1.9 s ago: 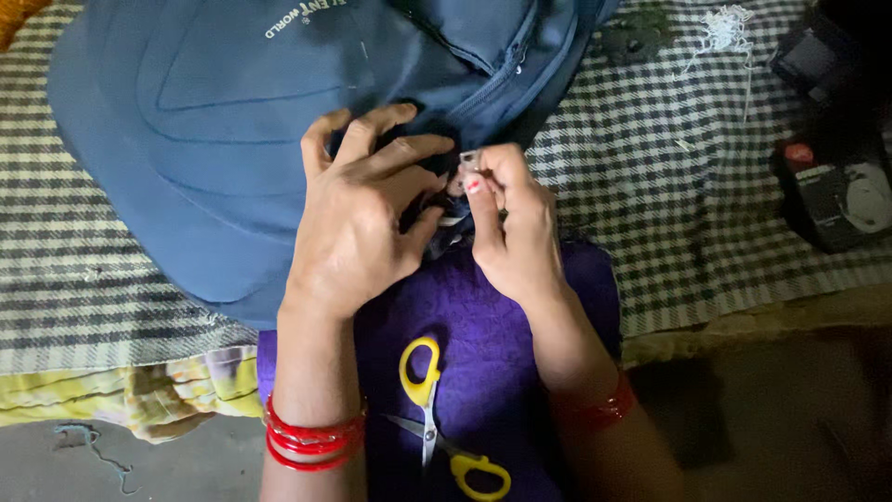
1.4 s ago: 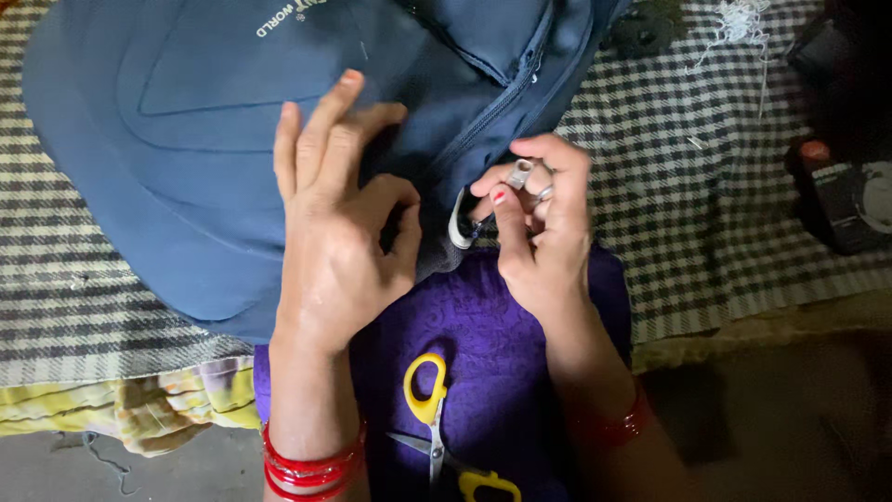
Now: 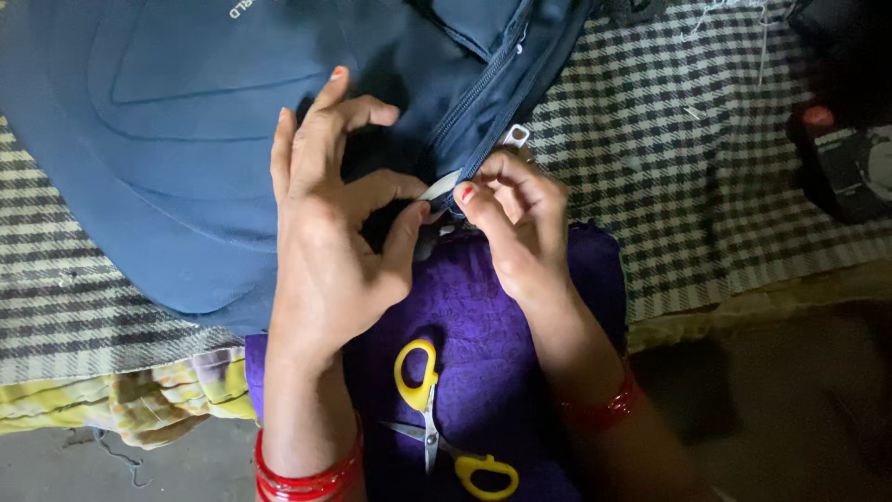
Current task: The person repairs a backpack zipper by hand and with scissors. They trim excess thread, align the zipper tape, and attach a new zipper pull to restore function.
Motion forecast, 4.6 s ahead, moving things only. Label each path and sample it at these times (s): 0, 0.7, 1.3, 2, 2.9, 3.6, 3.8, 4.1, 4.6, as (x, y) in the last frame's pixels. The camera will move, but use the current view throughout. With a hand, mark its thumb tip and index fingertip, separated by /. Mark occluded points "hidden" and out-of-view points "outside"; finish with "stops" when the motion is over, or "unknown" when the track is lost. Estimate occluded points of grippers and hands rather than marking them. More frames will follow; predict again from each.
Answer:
blue backpack: (276, 86) (270, 87) (271, 86) (255, 97) (236, 117) stops
large silver zipper slider with pull tab: (514, 139) (496, 163) (498, 173) (460, 191) (445, 197) (467, 198) (460, 207) (455, 214) (462, 199)
left hand: (419, 218)/(423, 198) (418, 205)/(406, 185) (422, 207)/(411, 190) (424, 211)/(421, 196) (415, 213)/(410, 202) stops
right hand: (464, 188)/(464, 191) (506, 156)/(484, 140) (510, 172)/(502, 165) (477, 199)/(484, 178) (464, 203)/(504, 175) (470, 230)/(473, 207) (456, 231)/(464, 215) (450, 235)/(462, 221) (454, 217)/(486, 209)

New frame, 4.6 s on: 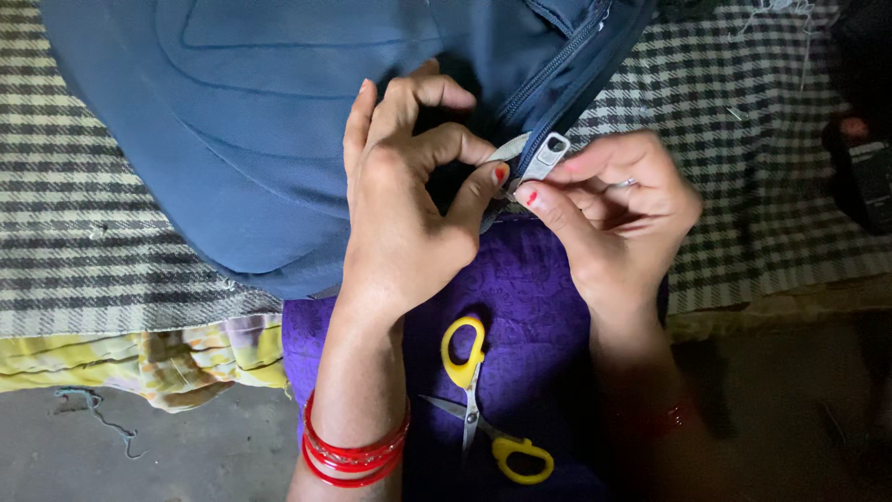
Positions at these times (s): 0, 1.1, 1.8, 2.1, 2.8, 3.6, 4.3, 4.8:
blue backpack: (332, 56) (332, 57) (333, 54) (330, 54) (327, 56) (338, 47) (377, 45) (391, 63)
large silver zipper slider with pull tab: (542, 163) (521, 197) (527, 195) (530, 181) (529, 177) (547, 184) (555, 177) (545, 155)
left hand: (496, 181)/(494, 163) (496, 177)/(490, 162) (484, 169)/(484, 155) (493, 178)/(498, 158) (485, 171)/(484, 160) (499, 170)/(516, 128) (421, 219)/(444, 135) (351, 289)/(354, 272)
right hand: (531, 182)/(567, 174) (528, 176)/(531, 169) (529, 177)/(535, 176) (521, 177)/(535, 165) (530, 173)/(534, 160) (539, 176)/(552, 167) (541, 184)/(551, 169) (529, 175)/(540, 159)

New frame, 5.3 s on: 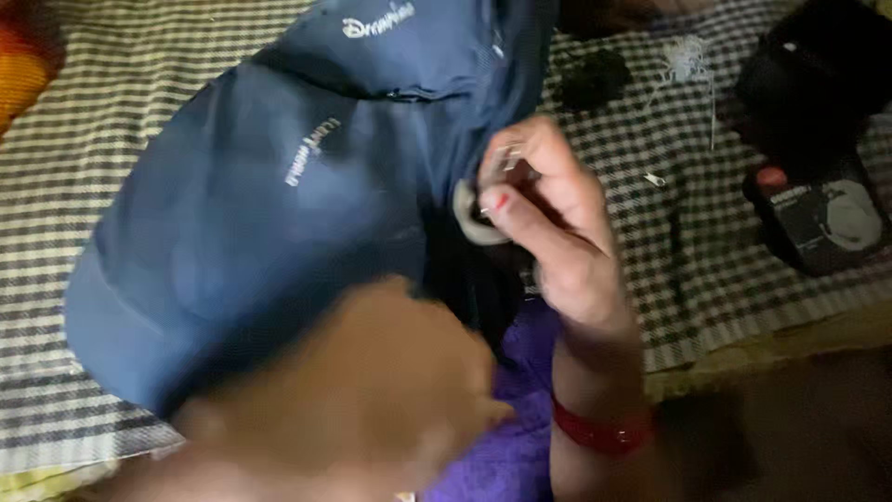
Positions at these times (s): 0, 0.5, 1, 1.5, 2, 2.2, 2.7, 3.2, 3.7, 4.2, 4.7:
blue backpack: (328, 195) (364, 149) (370, 159) (361, 165) (359, 170) (356, 171) stops
large silver zipper slider with pull tab: (502, 167) (562, 171) (540, 191) (541, 202) (527, 227) (525, 231) (512, 234) (502, 233) (509, 230) (503, 246) (501, 256)
left hand: (534, 417)/(470, 417) (527, 165)/(514, 157) (507, 218)/(507, 164) (492, 215)/(509, 182) (500, 202)/(509, 185) (493, 205)/(506, 187) (474, 204)/(502, 152) (478, 193)/(500, 146) (521, 238)/(497, 206) (496, 235)/(502, 205) (484, 231)/(504, 219)
right hand: (501, 185)/(504, 170) (548, 179)/(555, 165) (531, 196)/(543, 181) (531, 199)/(538, 185) (526, 211)/(534, 198) (524, 217)/(532, 203) (513, 215)/(517, 208) (506, 211)/(508, 210) (511, 214)/(530, 189) (517, 233)/(511, 216) (516, 229)/(519, 209)

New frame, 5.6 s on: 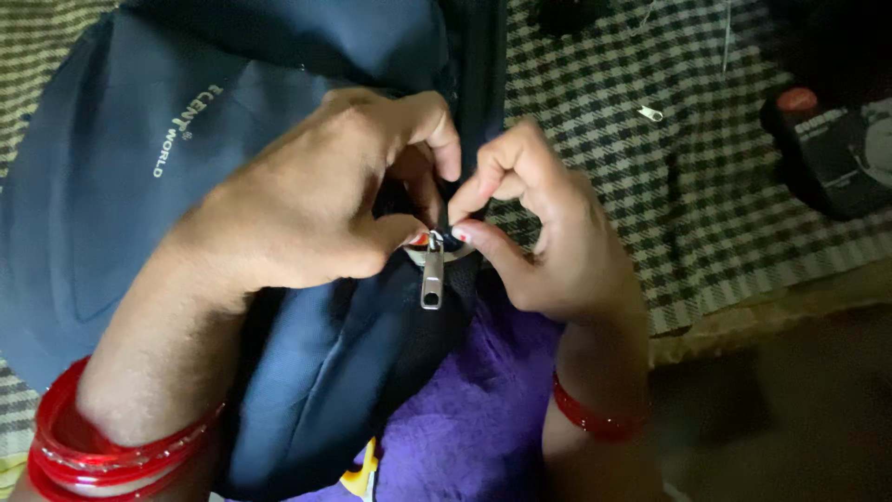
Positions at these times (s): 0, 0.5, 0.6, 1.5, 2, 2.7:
blue backpack: (251, 202) (254, 202) (255, 203) (250, 196) (264, 203) (273, 204)
large silver zipper slider with pull tab: (433, 272) (437, 263) (437, 264) (438, 269) (451, 268) (458, 202)
left hand: (406, 222)/(435, 181) (426, 225)/(433, 170) (431, 229)/(442, 173) (414, 218)/(439, 183) (433, 231)/(449, 207) (437, 240)/(477, 176)
right hand: (457, 221)/(482, 186) (459, 219)/(463, 182) (453, 217)/(458, 184) (437, 234)/(464, 197) (481, 239)/(480, 226) (455, 212)/(463, 176)

